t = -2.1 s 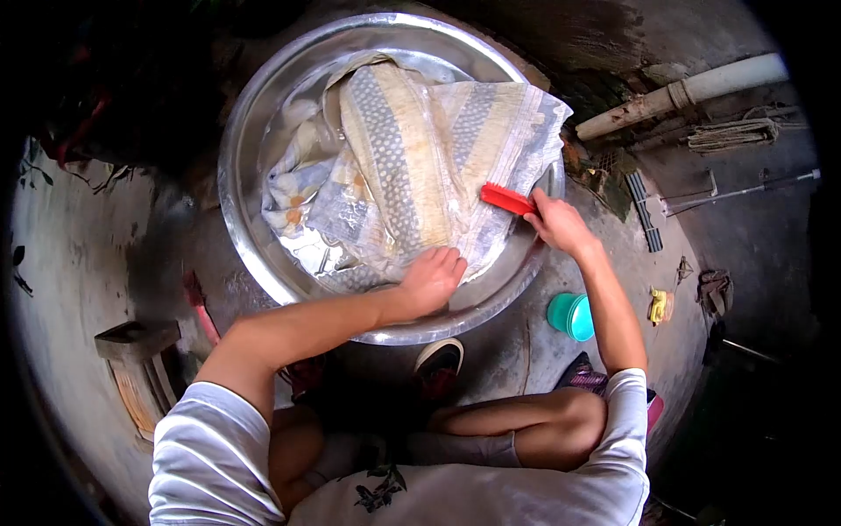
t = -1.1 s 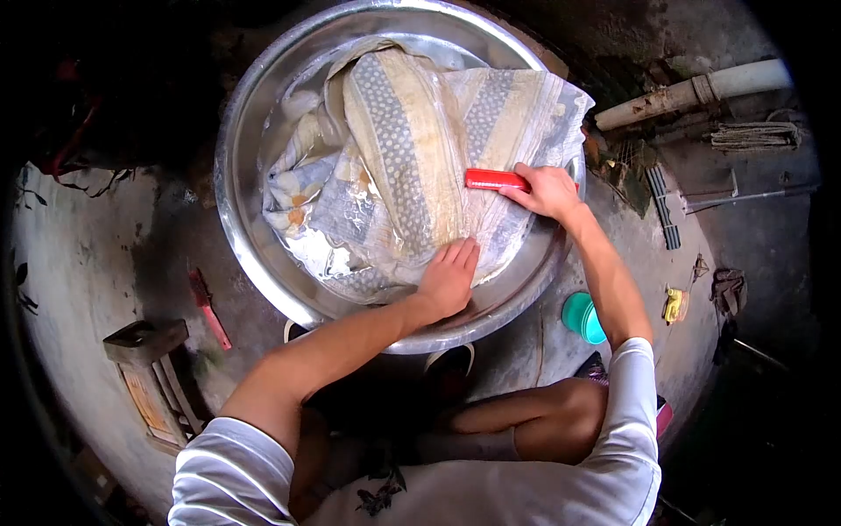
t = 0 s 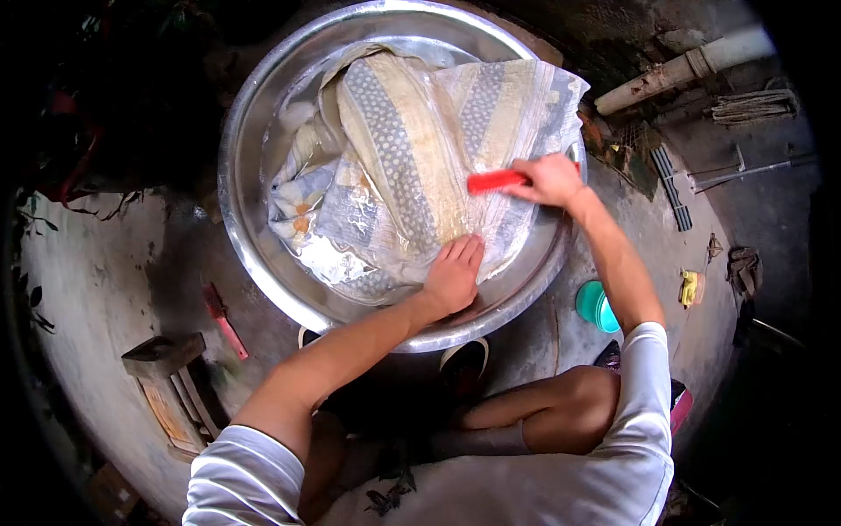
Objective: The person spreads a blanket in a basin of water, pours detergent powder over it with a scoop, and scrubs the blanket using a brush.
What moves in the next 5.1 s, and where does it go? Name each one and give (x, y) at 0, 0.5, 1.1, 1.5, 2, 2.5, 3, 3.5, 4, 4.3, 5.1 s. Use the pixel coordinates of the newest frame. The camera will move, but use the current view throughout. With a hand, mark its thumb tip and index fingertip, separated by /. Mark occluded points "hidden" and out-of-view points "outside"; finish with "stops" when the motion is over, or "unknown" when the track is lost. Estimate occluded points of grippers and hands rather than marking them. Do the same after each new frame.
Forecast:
red scrub brush: (524, 176) (515, 193) (531, 177) (513, 194) (522, 179) (511, 197) (509, 150) (518, 155) (508, 174) (510, 161) (510, 165)
left hand: (472, 281)/(482, 244) (470, 282)/(480, 245) (446, 261)/(451, 253) (460, 245)/(462, 241) (458, 257)/(460, 253) (468, 255)/(469, 245) (470, 232)/(470, 228) (485, 237)/(479, 234) stops
right hand: (508, 193)/(521, 178) (502, 213)/(507, 195) (517, 194)/(528, 179) (500, 215)/(512, 196) (502, 190)/(501, 165) (505, 215)/(478, 205) (497, 169)/(478, 159) (506, 172)/(490, 165) (497, 192)/(483, 186) (498, 177)/(484, 173) (501, 189)/(489, 184)

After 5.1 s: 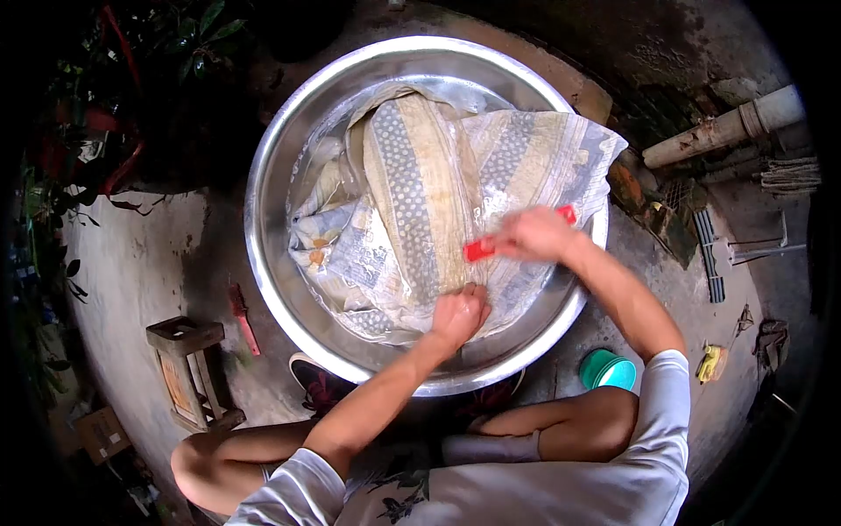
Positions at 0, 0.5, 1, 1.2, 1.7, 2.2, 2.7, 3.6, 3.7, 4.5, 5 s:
red scrub brush: (519, 233) (519, 242) (521, 208) (527, 186) (523, 224) (524, 216) (524, 183) (502, 219) (511, 180) (480, 187) (525, 189)
left hand: (485, 303)/(478, 300) (483, 302)/(476, 301) (488, 303)/(480, 297) (487, 302)/(480, 300) (487, 307)/(478, 301) (484, 302)/(477, 298) (486, 308)/(478, 303) (459, 293)/(449, 285) (451, 297)/(443, 288) (423, 273)/(419, 273) (453, 281)/(450, 248)
right hand: (504, 258)/(495, 250) (500, 267)/(490, 261) (501, 224)/(501, 222) (501, 200)/(498, 192) (496, 237)/(491, 227) (499, 237)/(495, 227) (499, 193)/(493, 181) (482, 235)/(470, 225) (487, 190)/(480, 174) (458, 192)/(462, 192) (504, 193)/(517, 178)

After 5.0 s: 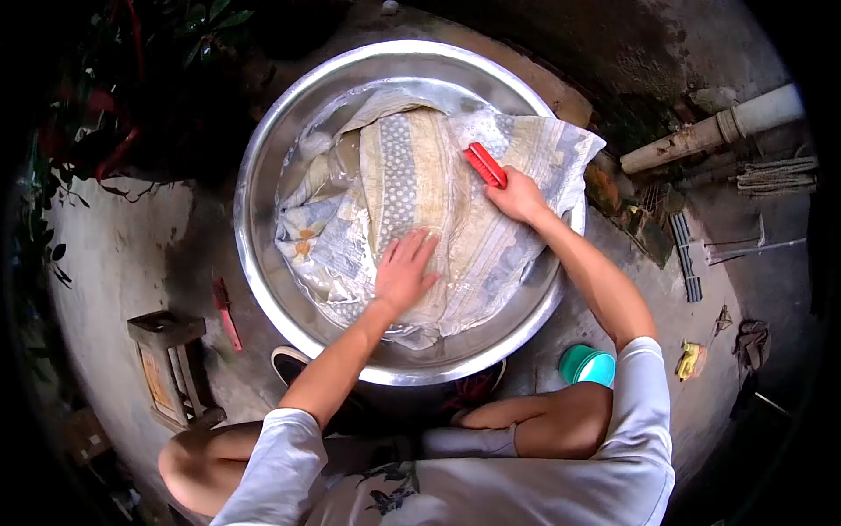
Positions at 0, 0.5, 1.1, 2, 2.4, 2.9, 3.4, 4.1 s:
red scrub brush: (506, 185) (509, 184) (509, 193) (502, 204) (490, 239) (503, 183) (493, 222) (501, 203)
left hand: (437, 272)/(434, 240) (422, 281)/(406, 227) (445, 278)/(444, 273) (443, 290)/(450, 266) stops
right hand: (486, 188)/(499, 175) (480, 199)/(466, 183) (494, 192)/(486, 179) (478, 214)/(470, 209) (470, 252)/(460, 249) (484, 193)/(470, 186) (472, 234)/(461, 233) (480, 215)/(466, 210)

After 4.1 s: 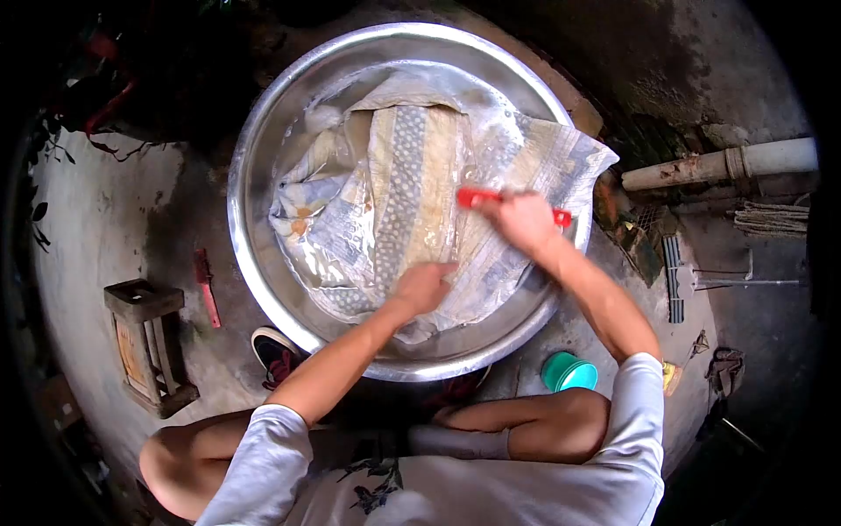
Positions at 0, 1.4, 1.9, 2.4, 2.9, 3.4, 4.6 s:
red scrub brush: (514, 206) (517, 208) (546, 163) (496, 160) (461, 174) (496, 161) (461, 229)
left hand: (447, 286)/(456, 265) (439, 292)/(452, 267) (416, 240)/(412, 226) (346, 167)/(334, 173) (421, 260)/(408, 258) (418, 304)/(413, 297) (394, 296)/(394, 289)
right hand: (491, 216)/(477, 208) (498, 213)/(485, 207) (520, 150)/(531, 134) (478, 153)/(486, 152) (439, 161)/(442, 169) (476, 148)/(480, 154) (451, 225)/(423, 217)

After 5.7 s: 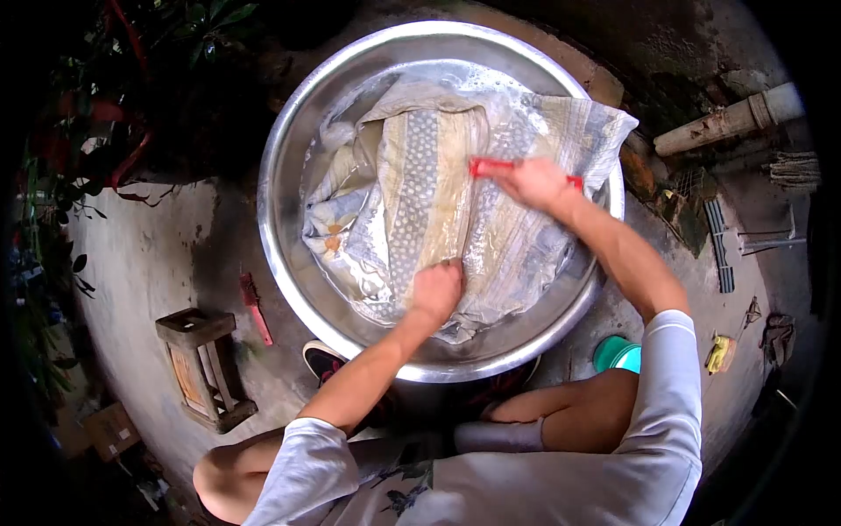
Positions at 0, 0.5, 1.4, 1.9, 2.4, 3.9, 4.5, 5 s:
red scrub brush: (526, 174) (505, 227) (507, 231) (534, 172) (537, 177) (515, 237) (516, 227) (538, 202)
left hand: (456, 272)/(452, 273) (465, 271)/(458, 273) (465, 269)/(459, 271) (467, 266)/(460, 271) (469, 268)/(461, 270) (457, 295)/(443, 285) (464, 318)/(454, 315) (463, 325)/(451, 321)
right hand: (499, 183)/(483, 171) (495, 200)/(474, 191) (491, 222)/(475, 211) (506, 180)/(490, 167) (509, 185)/(496, 174) (493, 243)/(477, 233) (491, 239)/(478, 230) (513, 213)/(502, 201)

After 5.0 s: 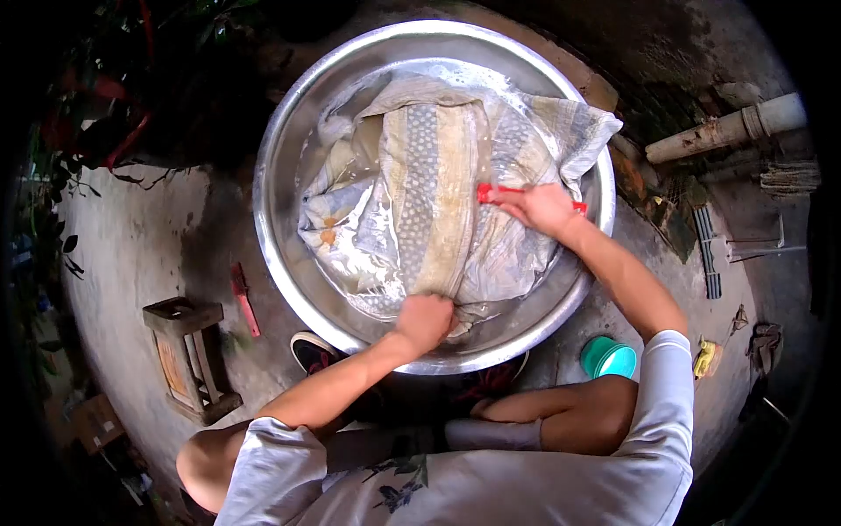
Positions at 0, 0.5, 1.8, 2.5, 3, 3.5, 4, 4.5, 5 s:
red scrub brush: (531, 200) (499, 204) (488, 167) (521, 156) (492, 157) (516, 156) (488, 253) (519, 195) (548, 169)
left hand: (454, 317)/(442, 314) (421, 248)/(402, 257) (411, 196)/(391, 194) (483, 277)/(470, 267) (467, 287)/(460, 284) (459, 289)/(458, 277) (458, 300)/(464, 285) (446, 295)/(448, 268) (445, 298)/(451, 276)
right hand: (507, 209)/(496, 198) (471, 200)/(482, 203) (460, 165)/(467, 151) (499, 151)/(502, 145) (471, 154)/(481, 155) (500, 155)/(511, 138) (469, 260)/(445, 245) (495, 207)/(476, 195) (514, 176)/(504, 155)

